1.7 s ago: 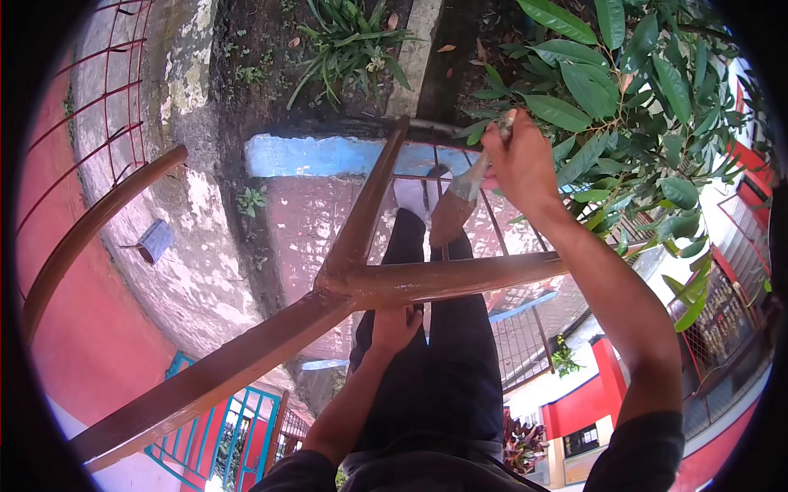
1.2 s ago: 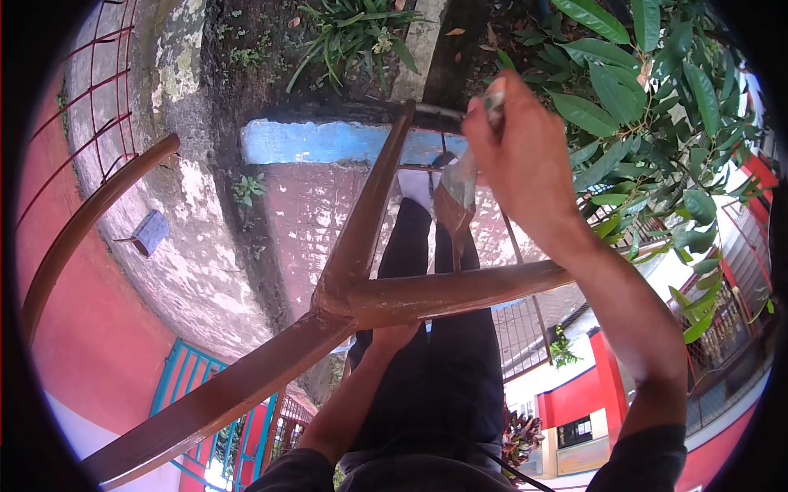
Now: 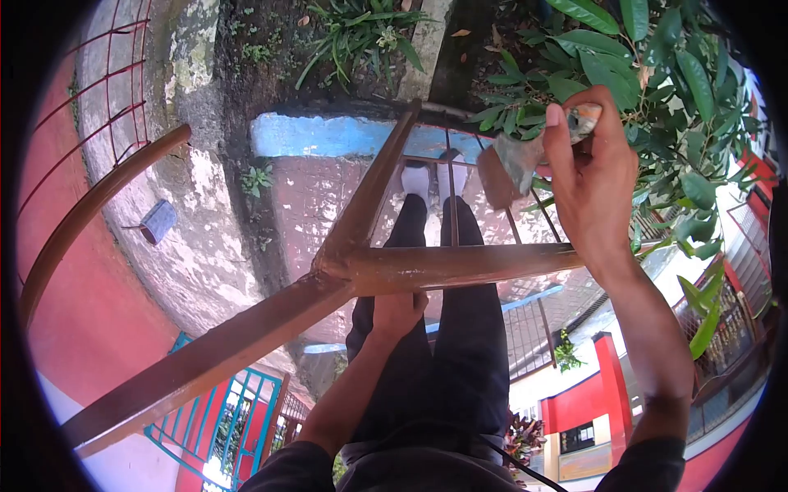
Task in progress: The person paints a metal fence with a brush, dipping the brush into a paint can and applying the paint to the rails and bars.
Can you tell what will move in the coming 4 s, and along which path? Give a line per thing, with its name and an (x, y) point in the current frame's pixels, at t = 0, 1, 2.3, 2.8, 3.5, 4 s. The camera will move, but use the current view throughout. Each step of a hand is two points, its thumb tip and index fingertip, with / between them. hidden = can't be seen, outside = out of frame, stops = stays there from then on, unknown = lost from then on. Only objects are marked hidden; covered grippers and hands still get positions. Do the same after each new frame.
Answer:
paintbrush with pale green handle: (522, 160) (457, 323) (452, 248) (427, 227) (466, 222) (414, 216)
left hand: (423, 293)/(415, 285) (379, 340)/(373, 335) stops
right hand: (547, 109)/(565, 116) (440, 350)/(442, 328) (449, 278)/(441, 256) (416, 257)/(413, 237) (456, 247)/(452, 229) (418, 243)/(419, 225)

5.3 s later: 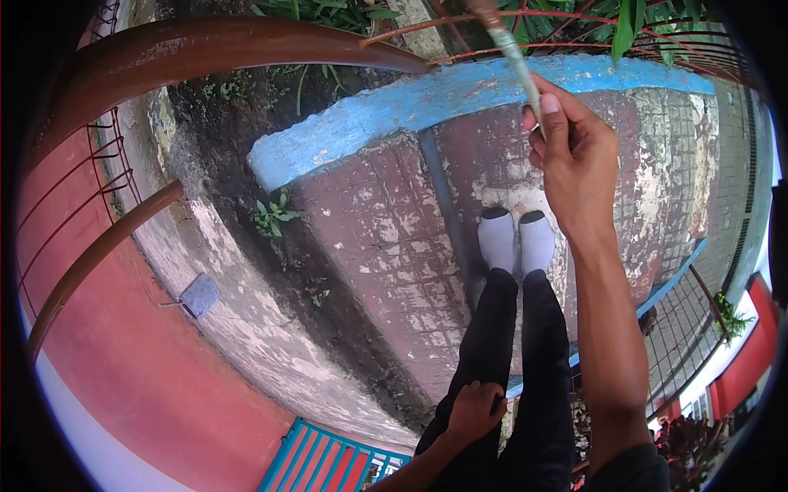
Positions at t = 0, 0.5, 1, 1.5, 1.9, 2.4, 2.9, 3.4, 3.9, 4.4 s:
paintbrush with pale green handle: (507, 47) (456, 65) (487, 38) (486, 44) (464, 102) (411, 116) outside outside (652, 7) (542, 38)
right hand: (543, 96)/(522, 79) (476, 113)/(458, 97) (501, 76)/(479, 80) (498, 84)/(482, 76) (490, 147)/(477, 129) (449, 167)/(438, 147) (616, 76)/(617, 19) (634, 73)/(618, 7) (675, 83)/(658, 40) (593, 131)/(585, 63)

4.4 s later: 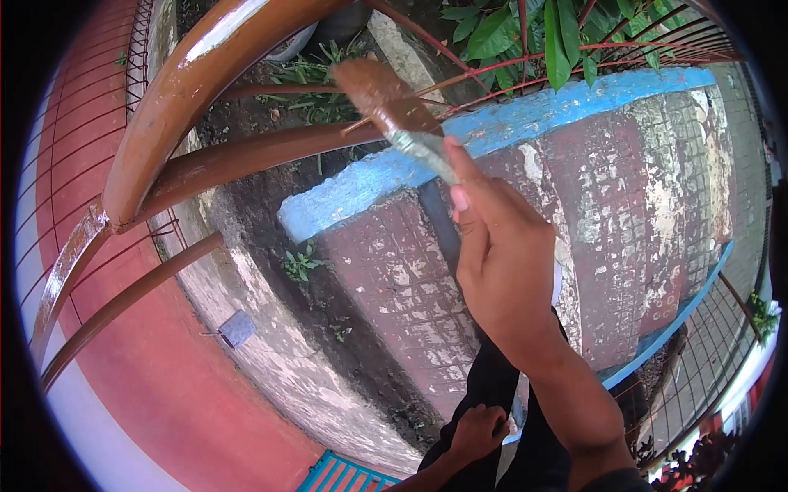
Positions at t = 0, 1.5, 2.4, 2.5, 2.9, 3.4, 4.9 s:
paintbrush with pale green handle: (412, 138) (543, 82) (530, 94) (509, 89) (456, 130) (497, 95) (561, 320)
left hand: (507, 423)/(501, 419) (507, 420)/(501, 415) (512, 422)/(505, 419) (511, 423)/(504, 420) (518, 420)/(510, 418) (517, 420)/(510, 415) (499, 435)/(489, 430)
right hand: (466, 194)/(453, 142) (561, 124)/(549, 96) (549, 136)/(543, 109) (531, 133)/(525, 107) (494, 169)/(480, 136) (520, 135)/(517, 109) (565, 361)/(573, 331)

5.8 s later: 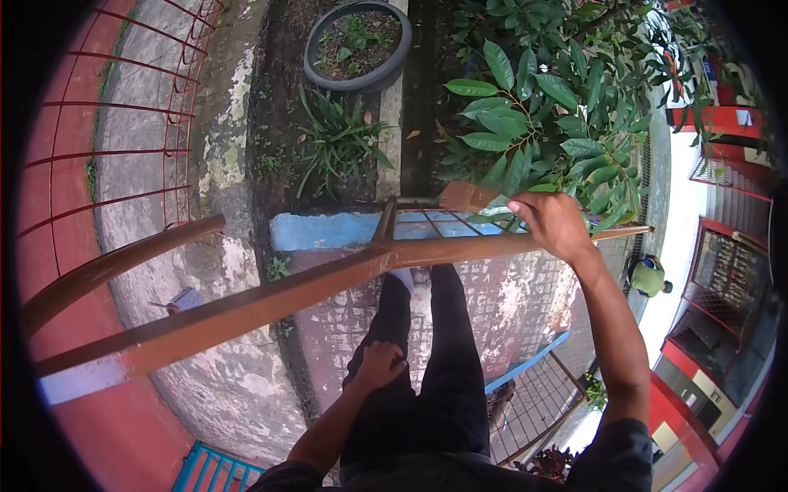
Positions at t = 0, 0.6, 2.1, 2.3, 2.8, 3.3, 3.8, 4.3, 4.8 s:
paintbrush with pale green handle: (488, 199) (469, 196) (480, 197) (469, 206) (479, 205) (470, 205) (489, 206) (458, 197) (500, 202)
left hand: (404, 365)/(399, 355) (420, 348)/(414, 339) (447, 341)/(436, 328) stops
right hand: (514, 205)/(519, 203) (481, 183)/(480, 184) (488, 182)/(487, 183) (478, 189)/(479, 189) (489, 186)/(481, 187) (475, 189)/(471, 188) (498, 187)/(496, 190) (473, 179)/(471, 181) (509, 180)/(502, 181)

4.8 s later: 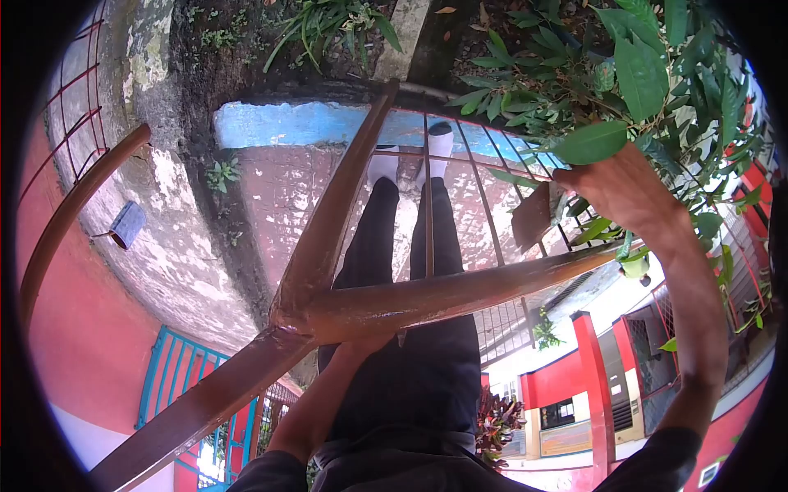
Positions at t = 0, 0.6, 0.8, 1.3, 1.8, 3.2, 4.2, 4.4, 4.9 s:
paintbrush with pale green handle: (548, 204) (516, 219) (542, 193) (531, 195) (552, 199) (492, 423) (463, 431) (448, 442) (446, 413)
left hand: (404, 318)/(397, 298) (403, 314)/(397, 299) (404, 316)/(398, 299) (404, 316)/(398, 298) (381, 315)/(379, 305) (302, 372)/(293, 357) (241, 342)/(236, 332) (202, 314)/(199, 307) (136, 242)/(133, 256)
right hand: (579, 179)/(567, 172) (550, 195)/(549, 194) (571, 173)/(571, 166) (551, 161)/(556, 168) (580, 186)/(591, 198) (487, 432)/(477, 421) (465, 438)/(450, 426) (449, 453)/(440, 434) (443, 433)/(446, 416)

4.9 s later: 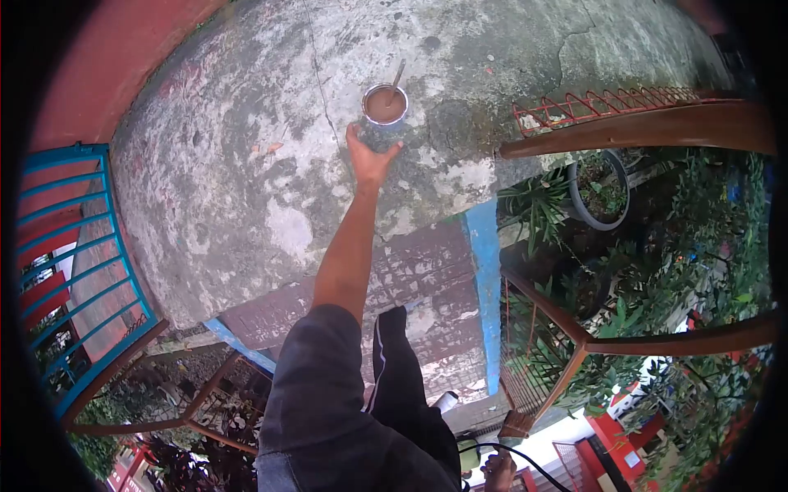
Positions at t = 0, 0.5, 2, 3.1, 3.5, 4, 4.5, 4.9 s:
paintbrush with pale green handle: (510, 439) (510, 432) (456, 448) outside outside outside outside outside
can of brown paint with stir stick: (385, 108) (384, 106) (457, 443) (453, 485) (457, 486) stops
left hand: (400, 142)/(350, 122) (412, 115)/(371, 97) (462, 461)/(467, 450) outside/(466, 491) outside (449, 490)/(471, 491) outside outside
right hand: (505, 452)/(498, 446) (504, 446)/(501, 443) (447, 456)/(449, 454) outside outside outside outside outside

